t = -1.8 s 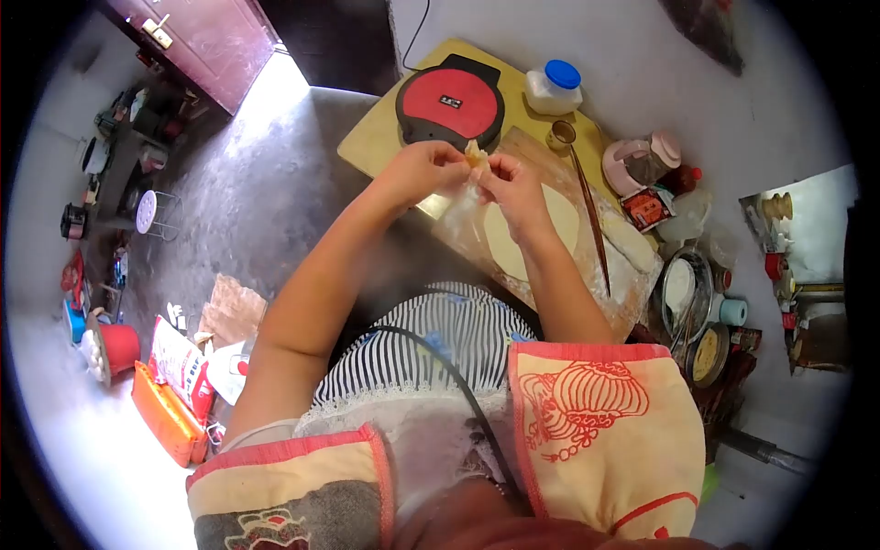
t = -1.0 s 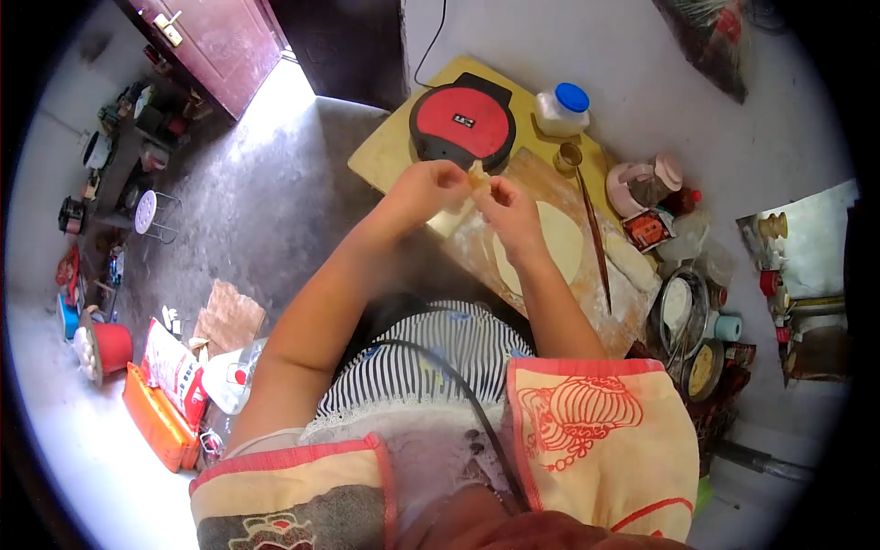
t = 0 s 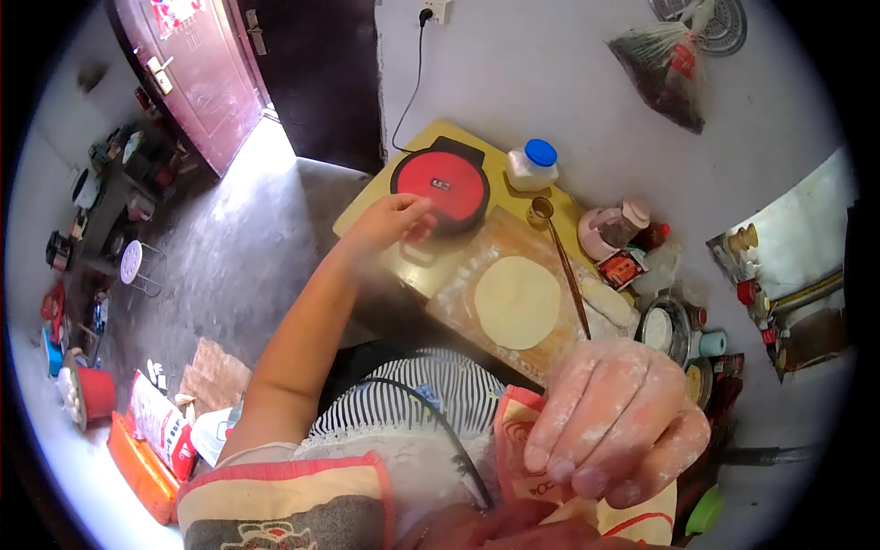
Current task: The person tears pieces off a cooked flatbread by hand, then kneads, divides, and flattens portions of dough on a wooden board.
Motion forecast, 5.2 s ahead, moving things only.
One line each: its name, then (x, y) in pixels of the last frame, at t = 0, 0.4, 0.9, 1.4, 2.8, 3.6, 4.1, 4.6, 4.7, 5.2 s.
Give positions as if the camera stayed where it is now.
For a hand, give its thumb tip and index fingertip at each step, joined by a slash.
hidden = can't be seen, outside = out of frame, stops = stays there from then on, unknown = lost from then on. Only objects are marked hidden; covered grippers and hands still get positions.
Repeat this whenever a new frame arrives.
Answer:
small torn flatbread piece: (572, 514) (503, 549) hidden hidden hidden hidden hidden hidden hidden hidden
large flat round dough sheet: (517, 302) (517, 302) (517, 302) (517, 302) (517, 302) (554, 299) (525, 294) stops
dough log: (606, 301) (606, 301) (606, 301) (606, 301) (606, 301) (606, 301) (606, 301) (667, 286) (667, 287) (654, 294)
left hand: (429, 201)/(433, 211) (444, 204)/(451, 214) (451, 228)/(456, 234) (477, 264)/(474, 241) (482, 278)/(475, 266) (553, 310)/(546, 306) (559, 314)/(556, 311) (568, 313)/(561, 308) (575, 312)/(568, 306) (603, 299)/(617, 282)
right hand: (594, 495)/(579, 489) outside/(538, 548) outside (475, 240)/(450, 224) (511, 302)/(502, 299) (603, 342)/(603, 339) (605, 334)/(610, 327) (616, 300)/(623, 294) (617, 306)/(626, 296) (617, 319)/(627, 305)

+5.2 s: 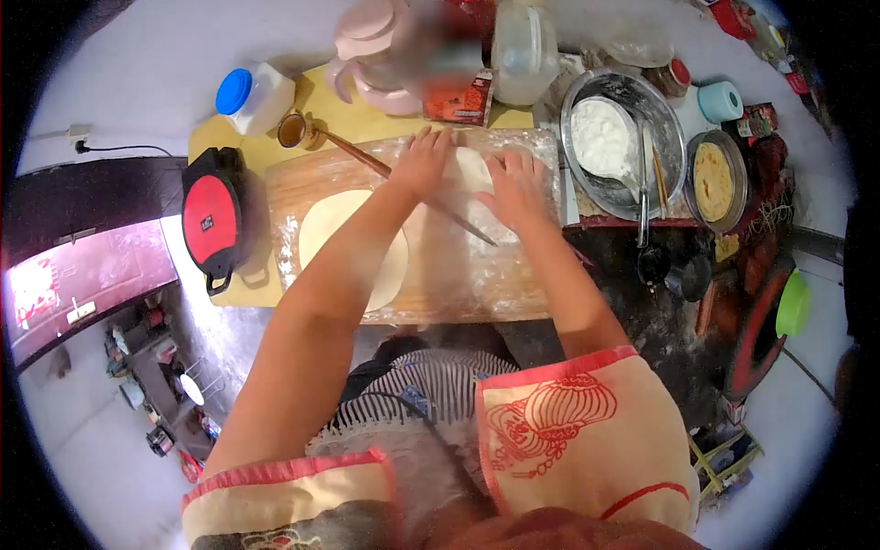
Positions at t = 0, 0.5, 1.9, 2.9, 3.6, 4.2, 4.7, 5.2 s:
thin wooden rolling pin: (392, 175) (392, 171) (284, 191) (303, 158) stops
dough log: (467, 168) (473, 195) (472, 190) (472, 190) (472, 190) (469, 193) (478, 186) (485, 184)
left hand: (448, 173)/(451, 133) (436, 206)/(448, 181) (277, 275)/(278, 266) (315, 250)/(304, 250) (291, 229)/(289, 226) (460, 203)/(460, 170) (458, 206)/(453, 172) (474, 206)/(471, 158)
right hand: (482, 195)/(488, 160) (493, 217)/(489, 194) (294, 229)/(295, 227) (387, 255)/(397, 245) (418, 260)/(426, 246) (479, 200)/(489, 175) (491, 204)/(494, 172) (493, 195)/(494, 166)

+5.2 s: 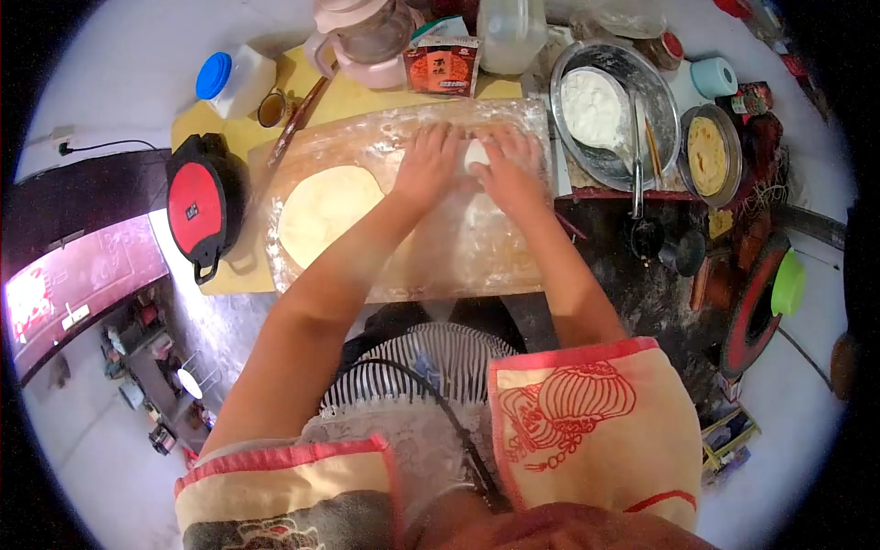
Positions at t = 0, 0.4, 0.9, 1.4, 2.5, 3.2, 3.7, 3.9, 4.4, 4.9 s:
dough log: (473, 154) (474, 170) (484, 177) (476, 190) (467, 203) (457, 166) (457, 164) (458, 166) (434, 166) (416, 161)
left hand: (463, 176)/(458, 128) (463, 209)/(466, 167) (466, 214)/(472, 167) (453, 212)/(454, 179) (438, 205)/(445, 179) (486, 186)/(491, 150) (482, 190)/(490, 153) (474, 187)/(484, 156) (475, 178)/(481, 154) (482, 170)/(483, 162)
right hand: (482, 164)/(482, 135) (484, 208)/(481, 175) (498, 219)/(497, 184) (494, 211)/(500, 177) (493, 229)/(496, 196) (529, 186)/(532, 170) (528, 166)/(529, 158) (511, 154)/(504, 147) (484, 180)/(489, 157) (500, 178)/(494, 162)

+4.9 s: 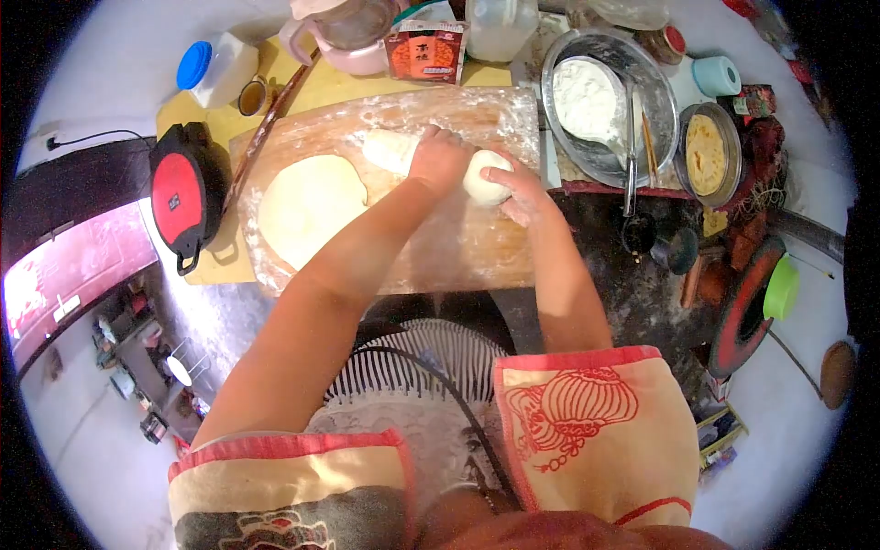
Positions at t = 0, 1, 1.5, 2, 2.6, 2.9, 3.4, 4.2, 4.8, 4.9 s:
small dough ball: (488, 179) (440, 180) (289, 318) (256, 437) (302, 492) (249, 503) (192, 483) (167, 467) (185, 470) (189, 471)
left hand: (465, 162)/(466, 153) (470, 215)/(480, 144) (345, 361)/(296, 253) (312, 476)/(278, 397) (237, 471)/(296, 470) (204, 493)/(225, 481) (175, 481)/(179, 474) (163, 467)/(162, 460) (171, 464)/(174, 457) (173, 462)/(177, 457)
right hand: (482, 171)/(478, 153) (486, 234)/(489, 182) (303, 359)/(296, 311) (301, 478)/(240, 471) (338, 507)/(299, 522) (271, 515)/(236, 511) (194, 486)/(183, 484) (170, 472)/(162, 469) (187, 477)/(180, 475) (189, 479)/(185, 475)

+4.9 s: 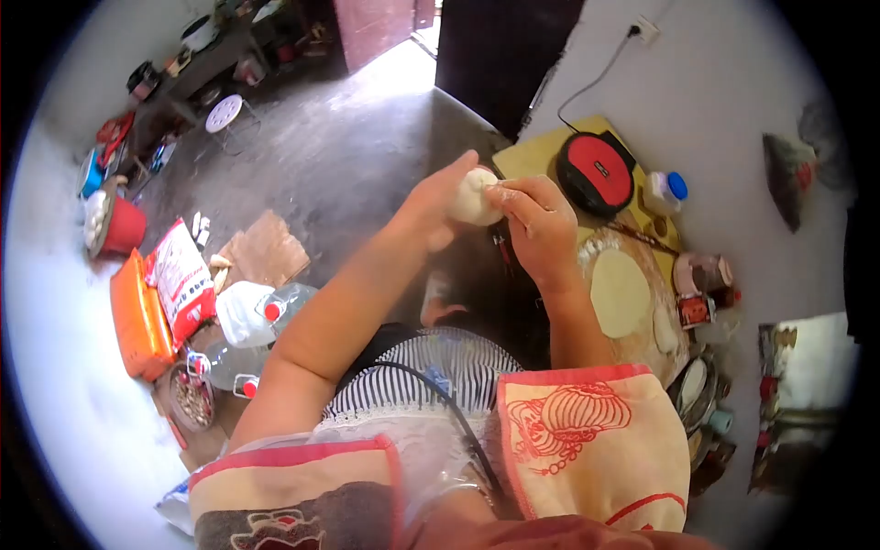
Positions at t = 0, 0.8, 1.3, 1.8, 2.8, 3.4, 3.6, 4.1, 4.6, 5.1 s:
small dough ball: (477, 197) (657, 394) (667, 397) (648, 368) stops
left hand: (469, 153)/(490, 171) (681, 376)/(670, 393) (657, 376)/(650, 381) (660, 342)/(654, 347) (655, 340)/(651, 347) (695, 365)/(693, 354) (693, 369)/(694, 355) (684, 363)/(680, 347) (688, 379)/(687, 364) (705, 412)/(703, 407)
right hand: (500, 204)/(499, 192) (668, 403)/(679, 389) (671, 398)/(682, 397) (648, 365)/(664, 355) (659, 375)/(670, 367) (687, 367)/(677, 358) (704, 373)/(694, 355) (685, 459)/(685, 458) (680, 451)/(680, 456) (693, 453)/(694, 456)

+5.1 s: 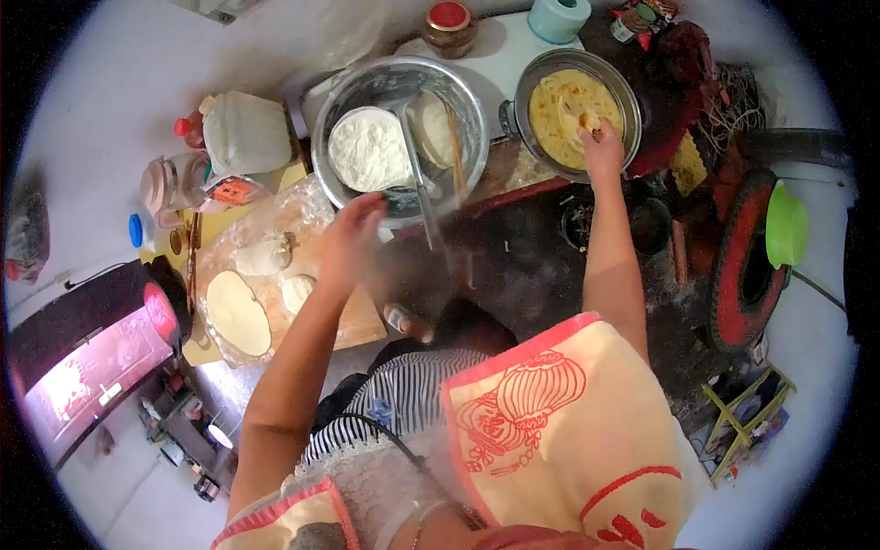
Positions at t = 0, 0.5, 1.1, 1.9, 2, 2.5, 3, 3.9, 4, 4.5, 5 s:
large torn cooked flatbread: (583, 117) (551, 139) (570, 101) (569, 127) stops
small torn flatbread piece: hidden hidden (647, 175) (282, 341) (250, 383) (234, 450) (208, 463) hidden hidden hidden hidden
left hand: (377, 212)/(377, 199) (538, 138)/(545, 147) (549, 116)/(547, 111) (284, 366)/(292, 337) (252, 403)/(254, 391) (230, 440)/(231, 432) (211, 471)/(217, 466) (177, 433)/(180, 419) (174, 429)/(178, 416) (197, 385)/(201, 374) (232, 370)/(237, 358)
right hand: (579, 130)/(595, 120) (566, 166)/(570, 156) (647, 184)/(649, 178) (288, 347)/(286, 338) (261, 381)/(255, 375) (229, 458)/(222, 458) (211, 464)/(207, 459) (162, 543)/(164, 536) (165, 541)/(167, 536) (239, 359)/(242, 353) (305, 355)/(307, 338)

